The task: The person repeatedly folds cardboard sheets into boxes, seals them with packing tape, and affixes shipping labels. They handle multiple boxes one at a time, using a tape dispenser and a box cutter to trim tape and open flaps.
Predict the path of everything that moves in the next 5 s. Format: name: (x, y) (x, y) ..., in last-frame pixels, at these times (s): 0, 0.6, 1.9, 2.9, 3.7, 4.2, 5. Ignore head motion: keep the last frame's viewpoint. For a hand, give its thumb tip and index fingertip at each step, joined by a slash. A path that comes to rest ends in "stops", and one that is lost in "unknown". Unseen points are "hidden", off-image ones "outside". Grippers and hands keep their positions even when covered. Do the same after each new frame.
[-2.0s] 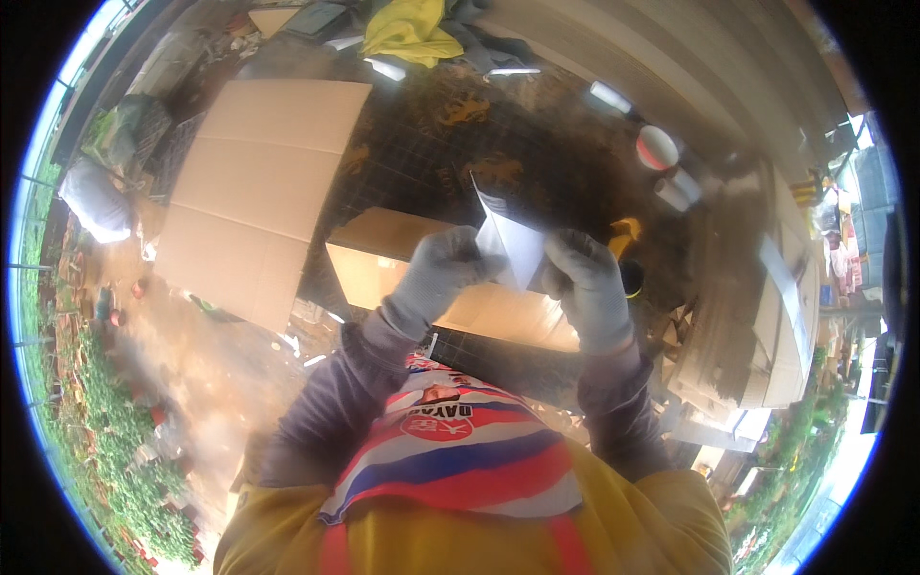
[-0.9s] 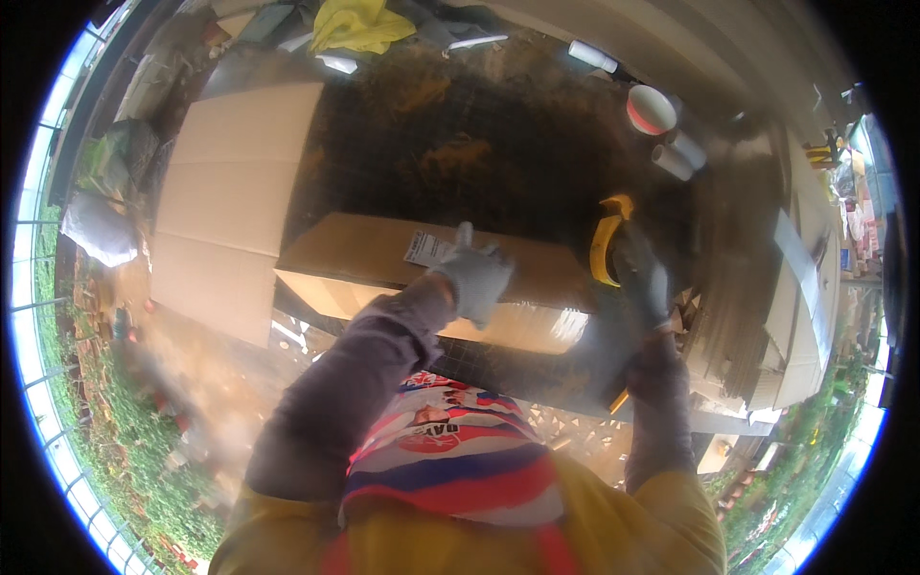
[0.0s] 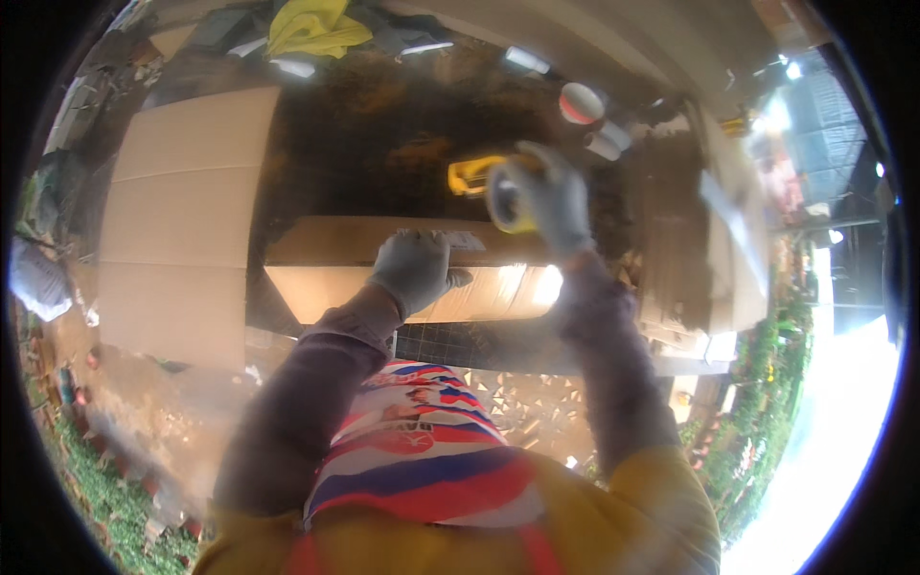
long triangular cardboard box: (414, 270) (416, 271) (418, 248) (450, 195) (467, 252) (459, 260) (465, 241)
white shipping label: (457, 240) (436, 241) hidden hidden (421, 293) (418, 294) hidden
yellow tape dispenser: (499, 190) (479, 361) (597, 234) (493, 270) (539, 184) (519, 329) (597, 328)
left hand: (469, 277)/(444, 245) (413, 275)/(398, 262) (434, 303)/(453, 218) (482, 206)/(491, 153) (483, 296)/(495, 241) (481, 293)/(497, 245) (497, 284)/(506, 228)
right hand: (519, 179)/(524, 163) (479, 331)/(484, 332) (625, 245)/(631, 228) (517, 261)/(515, 251) (558, 175)/(549, 162) (548, 329)/(548, 315) (616, 335)/(624, 321)

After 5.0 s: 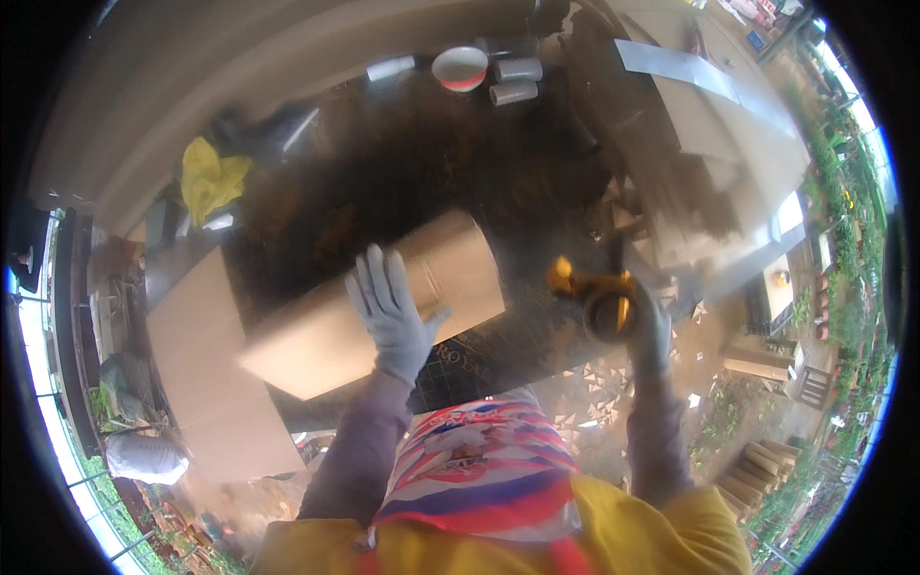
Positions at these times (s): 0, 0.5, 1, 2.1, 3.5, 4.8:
long triangular cardboard box: (377, 308) (381, 314) (383, 317) (370, 282) (431, 369) (427, 362)
yellow tape dispenser: (598, 299) (517, 215) (572, 320) (540, 180) stops
orange box cutter: (624, 305) (624, 305) (624, 305) (624, 305) (580, 427) (555, 369)
left hand: (451, 318)/(412, 270) (454, 327)/(418, 276) (432, 249)/(426, 246) (387, 323)/(408, 322) (500, 362)/(488, 341) (474, 363)/(456, 335)
right hand: (626, 295)/(629, 274) (528, 200)/(509, 190) (580, 289)/(576, 277) (439, 267)/(443, 259) (563, 425)/(573, 423) (538, 378)/(551, 382)

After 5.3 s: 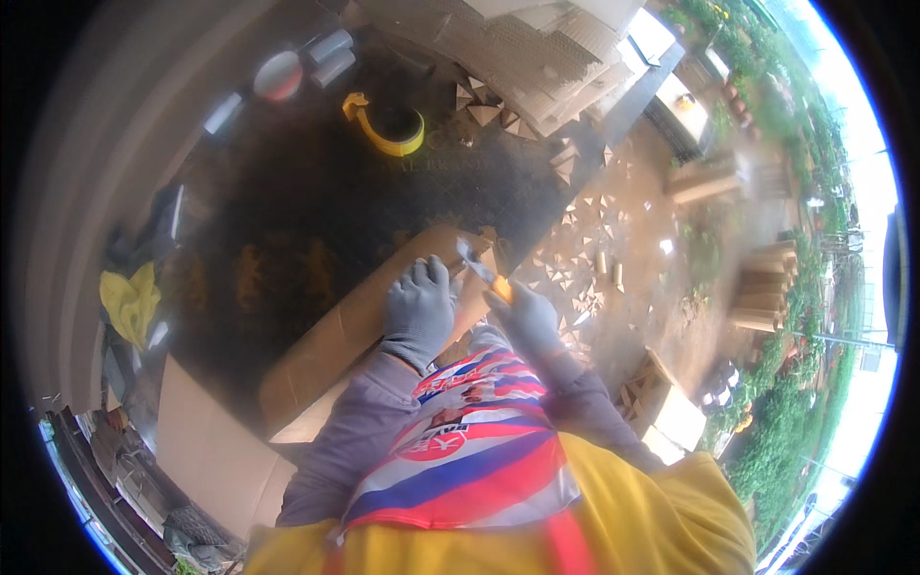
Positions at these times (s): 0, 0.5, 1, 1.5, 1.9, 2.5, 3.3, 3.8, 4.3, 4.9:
long triangular cardboard box: (377, 331) (317, 259) (346, 312) (351, 313) (354, 312) (357, 277) (342, 285) (336, 278) (344, 280) (282, 261)
white shipping label: hidden hidden (308, 308) (315, 304) (314, 299) (312, 274) (308, 267) (304, 279) (306, 277) (327, 326)
yellow tape dispenser: (387, 126) (387, 126) (387, 126) (387, 126) (387, 126) (387, 126) (387, 126) (358, 154) (476, 254) (421, 282)
orange box cutter: (493, 280) (547, 295) (451, 247) (602, 274) (466, 132) (593, 202) (522, 154) stops
left hand: (451, 286)/(429, 268) (322, 220)/(304, 207) (399, 276)/(371, 247) (419, 261)/(391, 229) (437, 252)/(404, 220) (407, 224)/(378, 214) (401, 213)/(387, 216) (408, 221)/(395, 216) (402, 213)/(392, 211) (329, 162)/(304, 143)
right hand: (509, 302)/(522, 305) (537, 298)/(539, 297) (446, 264)/(471, 271) (574, 279)/(578, 269) (460, 155)/(464, 124) (598, 231)/(597, 198) (415, 216)/(388, 191) (375, 131)/(357, 126) (474, 233)/(458, 231) (439, 260)/(433, 248)

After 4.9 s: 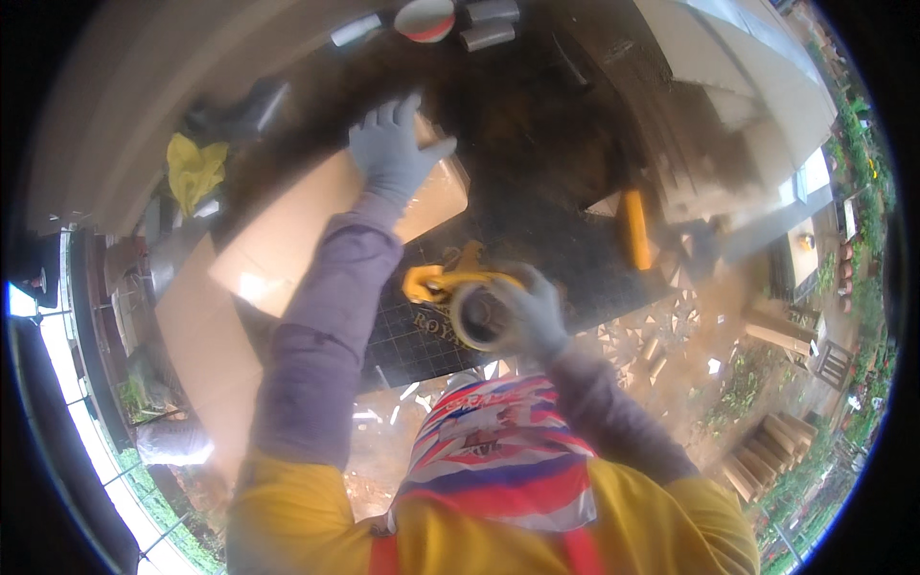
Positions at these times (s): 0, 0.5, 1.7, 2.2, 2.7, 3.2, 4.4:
long triangular cardboard box: (342, 218) (382, 304) (401, 291) (392, 309) (330, 236) (393, 308) (380, 308)
white shipping label: (359, 298) (361, 325) (414, 330) (352, 365) (330, 244) hidden hidden
yellow tape dispenser: (469, 303) (595, 333) (551, 295) (494, 337) (553, 307) (620, 298) (526, 335)
left hand: (435, 139)/(417, 109) (397, 370)/(405, 352) (483, 253)/(487, 251) (422, 287)/(386, 265) (328, 249)/(279, 223) (386, 390)/(384, 378) (496, 275)/(471, 220)
right hand: (497, 294)/(499, 276) (622, 341)/(624, 322) (556, 254)/(537, 235) (527, 328)/(515, 300) (578, 309)/(577, 289) (637, 316)/(644, 298) (536, 301)/(525, 285)

